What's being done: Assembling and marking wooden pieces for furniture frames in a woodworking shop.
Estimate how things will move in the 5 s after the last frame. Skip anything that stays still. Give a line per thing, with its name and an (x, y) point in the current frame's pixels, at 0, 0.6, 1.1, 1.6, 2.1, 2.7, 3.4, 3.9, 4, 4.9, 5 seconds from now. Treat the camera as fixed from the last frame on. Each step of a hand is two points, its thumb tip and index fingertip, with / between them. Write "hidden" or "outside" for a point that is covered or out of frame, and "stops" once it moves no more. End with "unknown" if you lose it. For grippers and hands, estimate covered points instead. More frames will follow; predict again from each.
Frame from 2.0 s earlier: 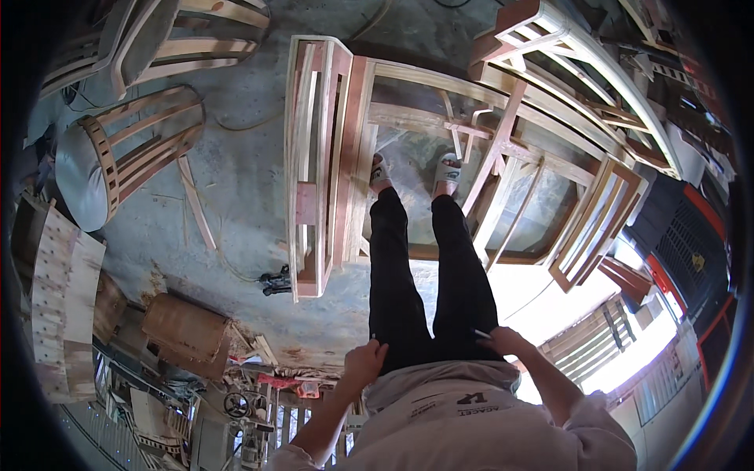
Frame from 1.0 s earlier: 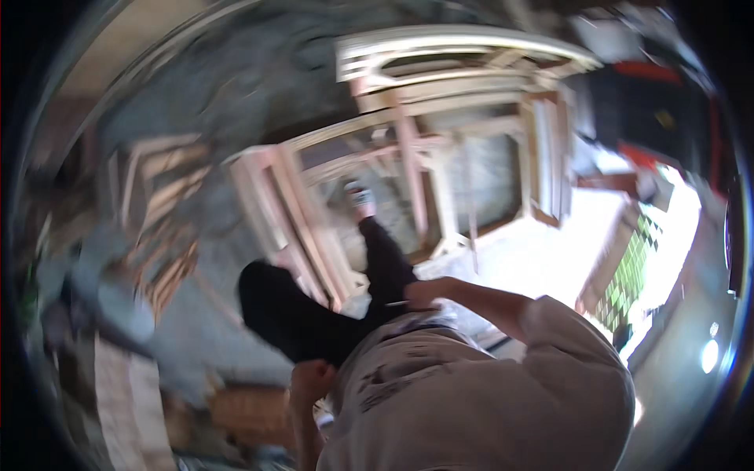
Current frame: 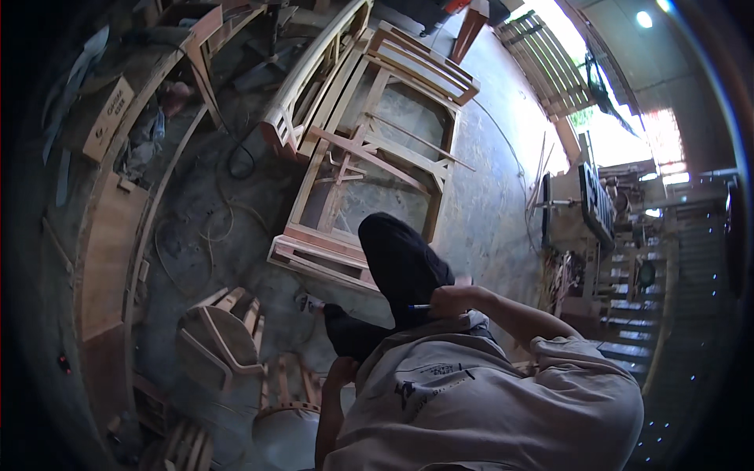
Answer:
blue and white pen: (419, 307) (386, 343) (384, 319) (330, 307) (324, 305) (318, 302) (312, 292) (265, 265) (260, 262) (318, 278) (317, 276)
left hand: (359, 363)/(357, 370) (317, 372)/(316, 378) (302, 342)/(291, 347) (228, 282)/(220, 287) (270, 79)/(339, 134) (656, 383)/(629, 400) (393, 135)/(388, 170) (251, 175)/(241, 171) (253, 169)/(241, 166) (293, 212)/(289, 208) (296, 211)/(292, 208)
right hand: (431, 314)/(443, 316) (405, 348)/(408, 349) (392, 329)/(394, 330) (331, 321)/(337, 326) (314, 300)/(316, 309) (314, 316)/(315, 323) (307, 303)/(310, 314) (257, 274)/(254, 283) (250, 269)/(246, 280) (316, 271)/(309, 279) (316, 270)/(310, 280)

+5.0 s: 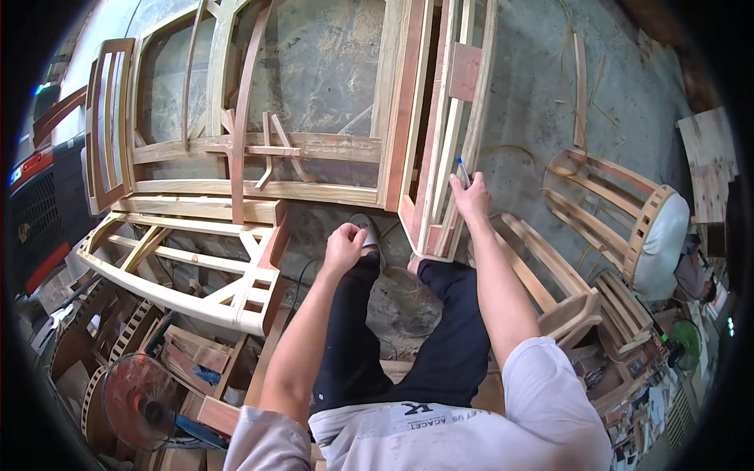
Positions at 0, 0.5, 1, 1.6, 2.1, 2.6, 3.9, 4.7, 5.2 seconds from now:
blue and white pen: (463, 172) (508, 167) (514, 126) hidden hidden (537, 126) (539, 366) (457, 158) (440, 148)
long thin wooden strip: (481, 94) (499, 136) (512, 110) (512, 79) (513, 104) stops
long reddish plywood slat: (406, 100) (406, 100) (404, 89) (376, 92) (339, 86) stops
left hand: (364, 230)/(360, 235) (389, 173)/(384, 174) (402, 159)/(389, 152) (374, 158)/(362, 165) (353, 155)/(340, 163) (267, 151)/(266, 143) (480, 201)/(467, 184) (264, 177)/(269, 181) (258, 180)/(258, 182)
right hand: (455, 176)/(469, 182) (492, 169)/(491, 179) (506, 130)/(513, 137) (507, 134)/(508, 137) (494, 117)/(490, 117) (518, 130)/(503, 121) (549, 359)/(554, 366) (448, 146)/(451, 134) (433, 136)/(438, 123)

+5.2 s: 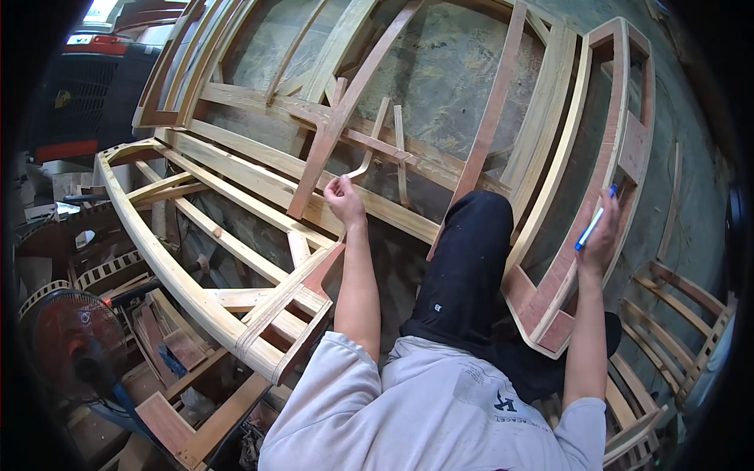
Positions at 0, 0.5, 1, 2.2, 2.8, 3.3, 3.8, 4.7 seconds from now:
blue and white pen: (595, 219) (588, 215) (588, 216) (585, 215) (576, 208) (576, 213) (589, 230) (577, 219)
curved L-shaped wooden piece: (401, 153) (401, 153) (401, 153) (412, 177) (421, 192) (345, 183) (237, 37) (268, 102)
curved L-shaped wooden piece: (368, 159) (368, 164) (376, 163) (435, 171) (476, 235) (342, 203) (232, 43) (273, 125)
left hand: (342, 175)/(338, 178) (351, 172)/(357, 174) (387, 198)/(388, 184) (410, 191)/(428, 189) (468, 231)/(443, 197) (338, 171)/(348, 172) (239, 48)/(249, 57) (283, 105)/(264, 113)
right hand: (591, 203)/(603, 189) (587, 200)/(595, 187) (585, 200)/(592, 189) (582, 202)/(589, 189) (575, 201)/(581, 188) (575, 202)/(579, 192) (588, 215)/(592, 207) (571, 207)/(578, 200)

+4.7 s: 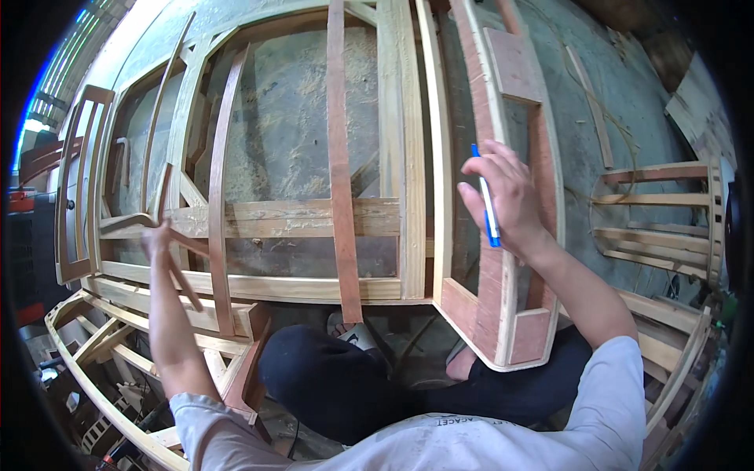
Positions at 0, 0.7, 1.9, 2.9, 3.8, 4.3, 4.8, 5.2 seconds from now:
blue and white pen: (485, 197) (515, 168) (524, 59) (529, 78) (526, 82) (585, 90) (594, 90) (635, 79)
curved L-shaped wooden piece: (157, 221) (430, 142) (471, 54) (476, 65) (478, 61) (486, 60) (487, 59) (509, 40)
curved L-shaped wooden piece: (168, 241) (410, 105) (286, 227) stops
left hand: (168, 219)/(157, 233) (392, 145)/(358, 152) (388, 135)/(378, 133) (465, 80)/(461, 70) (464, 82)/(459, 69) (461, 82)/(461, 73) (467, 83)/(464, 71) (477, 81)/(481, 64)
right hand: (470, 186)/(475, 172) (482, 140)/(488, 124) (506, 50)/(506, 35) (513, 67)/(510, 53) (511, 67)/(511, 53) (566, 67)/(563, 62) (567, 66)/(559, 66) (599, 38)/(589, 37)

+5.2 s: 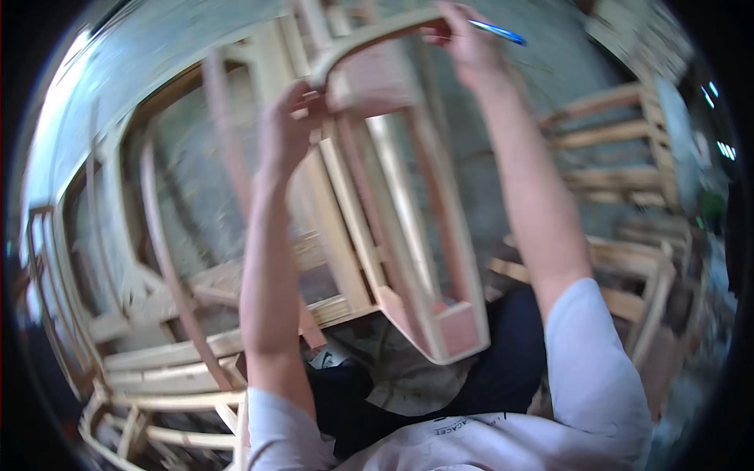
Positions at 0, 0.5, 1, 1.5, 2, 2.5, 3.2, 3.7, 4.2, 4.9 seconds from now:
blue and white pen: (496, 31) (607, 359) (648, 350) (640, 313) (662, 335) (639, 336) (650, 358) (644, 375) (642, 378) (638, 378)
curved L-shaped wooden piece: (336, 52) (190, 129) (666, 234) (661, 300) (624, 323) (644, 324) (639, 330) (641, 331) (642, 333) (615, 345)
curved L-shaped wooden piece: hidden (690, 275) (667, 285) (659, 283) (684, 312) (684, 289) stops
left hand: (318, 108)/(317, 88) (231, 205)/(240, 199) (659, 316)/(647, 300) (656, 334)/(646, 328) (630, 342)/(619, 349) (645, 324)/(642, 319) (641, 331)/(646, 323) (644, 331)/(647, 327) (645, 332)/(647, 328) (634, 358)/(634, 351)
right hand: (441, 2)/(429, 6) (607, 325)/(599, 314) (646, 351)/(635, 359) (638, 323)/(639, 321) (661, 346)/(665, 337) (639, 350)/(640, 346) (652, 355)/(644, 361) (647, 361)/(646, 358) (645, 366)/(644, 365) (637, 370)/(633, 372)

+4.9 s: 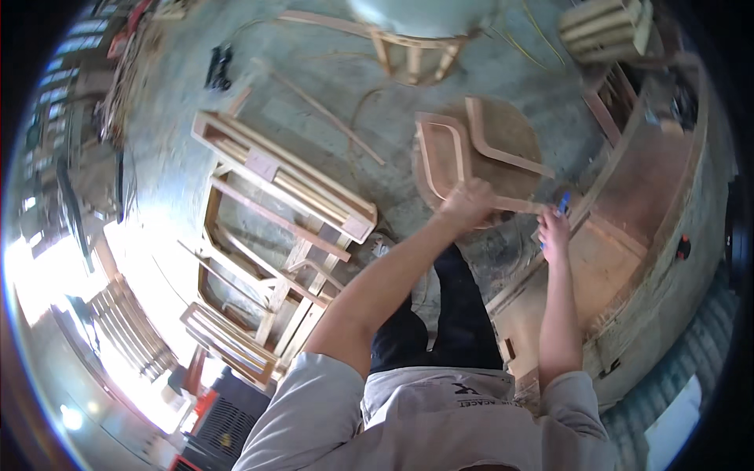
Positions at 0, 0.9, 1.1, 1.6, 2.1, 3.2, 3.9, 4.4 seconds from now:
blue and white pen: (557, 215) (323, 112) (292, 67) (223, 24) (115, 66) hidden (38, 155) (38, 172)
curved L-shaped wooden piece: (454, 200) (162, 213) (164, 201) (168, 200) (62, 172) (67, 202) (57, 182) (57, 173)
left hand: (481, 206)/(483, 199) (166, 214)/(164, 217) (166, 207)/(164, 212) (171, 197)/(174, 204) (65, 174)/(66, 172) (66, 199)/(68, 202) (57, 179)/(58, 180) (56, 166)/(58, 171)
right hand: (546, 208)/(548, 209) (316, 123)/(348, 116) (289, 75)/(309, 67) (225, 29)/(237, 23) (115, 72)/(118, 68) (41, 130)/(43, 127) (38, 179)/(40, 175) (33, 180)/(37, 176)

